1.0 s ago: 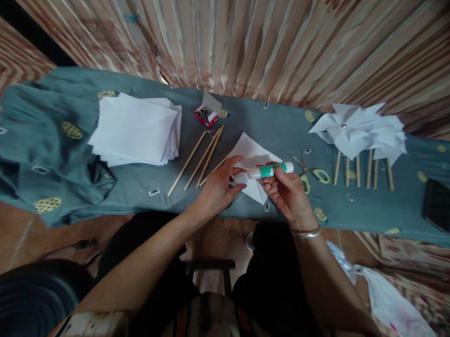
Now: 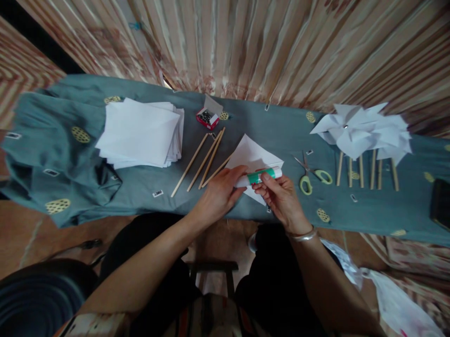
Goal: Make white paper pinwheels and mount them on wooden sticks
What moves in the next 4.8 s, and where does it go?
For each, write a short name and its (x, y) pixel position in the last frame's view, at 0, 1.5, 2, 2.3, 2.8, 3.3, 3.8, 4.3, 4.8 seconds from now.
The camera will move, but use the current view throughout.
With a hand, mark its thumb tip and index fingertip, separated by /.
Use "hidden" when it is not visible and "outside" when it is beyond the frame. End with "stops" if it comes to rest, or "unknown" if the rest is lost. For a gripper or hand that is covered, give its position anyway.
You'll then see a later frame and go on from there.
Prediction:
white paper square with diagonal cuts (pinwheel): (252, 165) (251, 171) (252, 165) (251, 161) (248, 157) stops
green and white glue stick: (261, 176) (179, 163) stops
white glue stick cap: (241, 181) (162, 173) stops
left hand: (246, 188)/(250, 170) (212, 189)/(218, 176) (247, 193)/(247, 190) (247, 190)/(246, 190) (247, 189)/(253, 183) (248, 188)/(251, 186) stops
right hand: (262, 175)/(259, 178) (270, 195)/(261, 178) (268, 199)/(261, 179) (266, 193)/(263, 182) (256, 178)/(255, 178) (255, 177)/(254, 176) (256, 178)/(253, 176) (256, 178)/(245, 168) (256, 178)/(245, 168)

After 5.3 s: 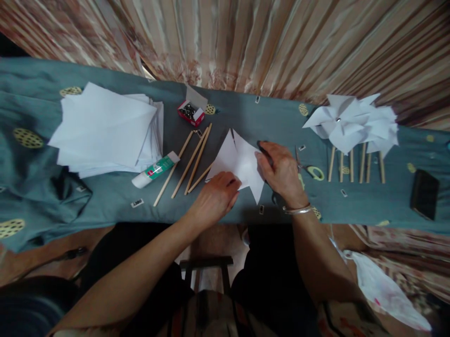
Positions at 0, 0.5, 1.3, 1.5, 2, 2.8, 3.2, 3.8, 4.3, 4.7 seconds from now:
white paper square with diagonal cuts (pinwheel): (239, 167) (251, 175) (251, 183) stops
left hand: (237, 192)/(240, 189) (232, 188)/(243, 181) (247, 215)/(246, 212) (245, 216)/(244, 215) (245, 215)/(244, 215) (243, 217)/(251, 209) (244, 216)/(248, 211) (243, 212)/(247, 209) stops
right hand: (258, 154)/(256, 142) (279, 173)/(278, 165) (273, 198)/(265, 189) (274, 199)/(264, 191) (272, 210)/(268, 197) (257, 209)/(258, 192) (255, 202)/(256, 195) (257, 206)/(247, 199) (255, 205)/(246, 197) (253, 203)/(245, 192)

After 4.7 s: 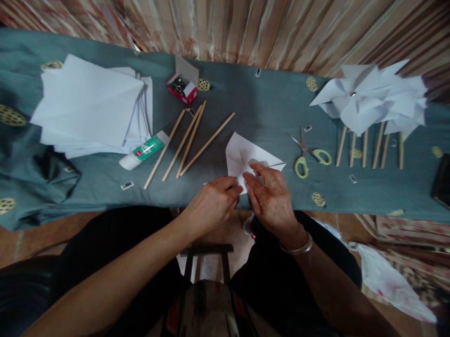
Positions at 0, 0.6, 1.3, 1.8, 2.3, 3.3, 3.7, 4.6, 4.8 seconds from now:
white paper square with diagonal cuts (pinwheel): (245, 168) (247, 168) (245, 166) (247, 169) (253, 172) (255, 171) (254, 169) (250, 169) (249, 168)
left hand: (237, 196)/(241, 195) (238, 198)/(239, 195) (234, 197)/(238, 195) (235, 197)/(238, 195) (235, 195)/(240, 189) (249, 206)/(249, 197) (245, 201)/(249, 196) stops
right hand: (249, 187)/(240, 176) (249, 186)/(238, 175) (245, 187)/(237, 175) (264, 156)/(264, 133) unknown

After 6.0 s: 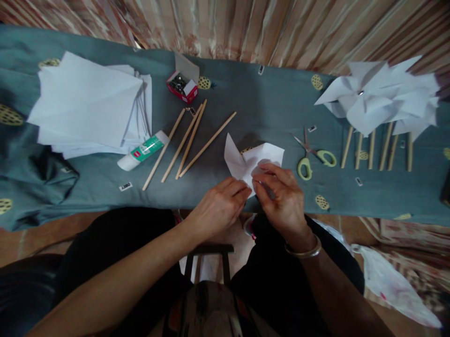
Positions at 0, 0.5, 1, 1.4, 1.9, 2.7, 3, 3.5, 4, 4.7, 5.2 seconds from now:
white paper square with diagonal cuts (pinwheel): (250, 168) (250, 168) (250, 168) (250, 168) (249, 168) (251, 168) (253, 169) (253, 182) (251, 181) (248, 179) (248, 179)
left hand: (247, 200)/(250, 197) (250, 203)/(256, 195) (250, 202)/(252, 197) (249, 202)/(252, 197) (249, 201)/(251, 198) (247, 201)/(250, 196) (243, 197)/(249, 188) (252, 227)/(253, 213) (241, 212)/(245, 207) (241, 212)/(249, 206) (241, 215)/(248, 209)
right hand: (257, 183)/(251, 180) (257, 184)/(248, 178) (258, 183)/(248, 178) (257, 183)/(247, 175) (252, 187)/(242, 172) (273, 151)/(268, 130) (274, 152)/(270, 137) (282, 188)/(280, 179) (276, 207)/(265, 198) (256, 194)/(252, 180) (255, 198)/(247, 187)

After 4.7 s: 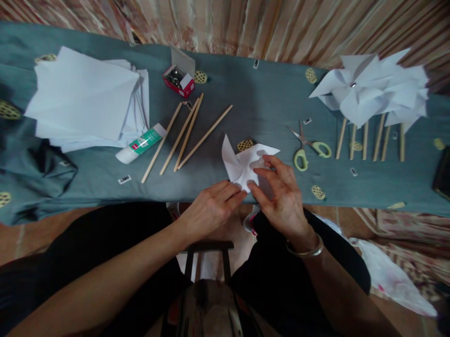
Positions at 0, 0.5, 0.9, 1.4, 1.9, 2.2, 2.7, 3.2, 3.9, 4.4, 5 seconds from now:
left hand: (239, 202)/(247, 196) (239, 205)/(246, 199) (240, 204)/(246, 199) (240, 203)/(246, 199) (241, 203)/(244, 201) (241, 203)/(244, 201) (222, 178)/(227, 175) (214, 171)/(221, 171) (217, 168)/(225, 168) (221, 164)/(226, 165) (222, 157)/(228, 158)
right hand: (254, 184)/(249, 170) (252, 188)/(244, 177) (252, 187)/(246, 179) (252, 187)/(245, 178) (248, 187)/(243, 173) (248, 187)/(241, 173) (248, 187)/(237, 173) (247, 187)/(236, 173) (248, 186)/(233, 173) (249, 185)/(234, 171) (256, 185)/(244, 172)

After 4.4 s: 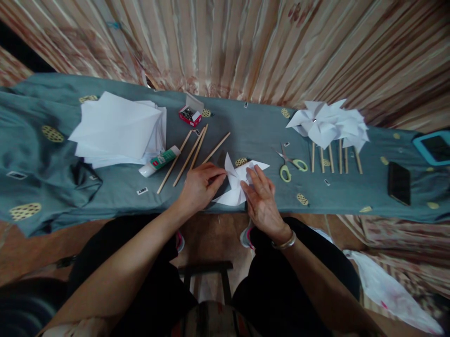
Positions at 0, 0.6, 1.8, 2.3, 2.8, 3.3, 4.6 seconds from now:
left hand: (226, 175)/(229, 177) (227, 170)/(230, 171) (224, 169)/(227, 170) (223, 173)/(227, 174) (230, 171)/(234, 171) (225, 182)/(223, 161) (227, 183)/(226, 166)
right hand: (248, 194)/(235, 182) (253, 193)/(243, 183) (252, 193)/(240, 186) (250, 193)/(239, 186) (265, 185)/(256, 175) (255, 188)/(265, 169) (252, 178)/(258, 163)

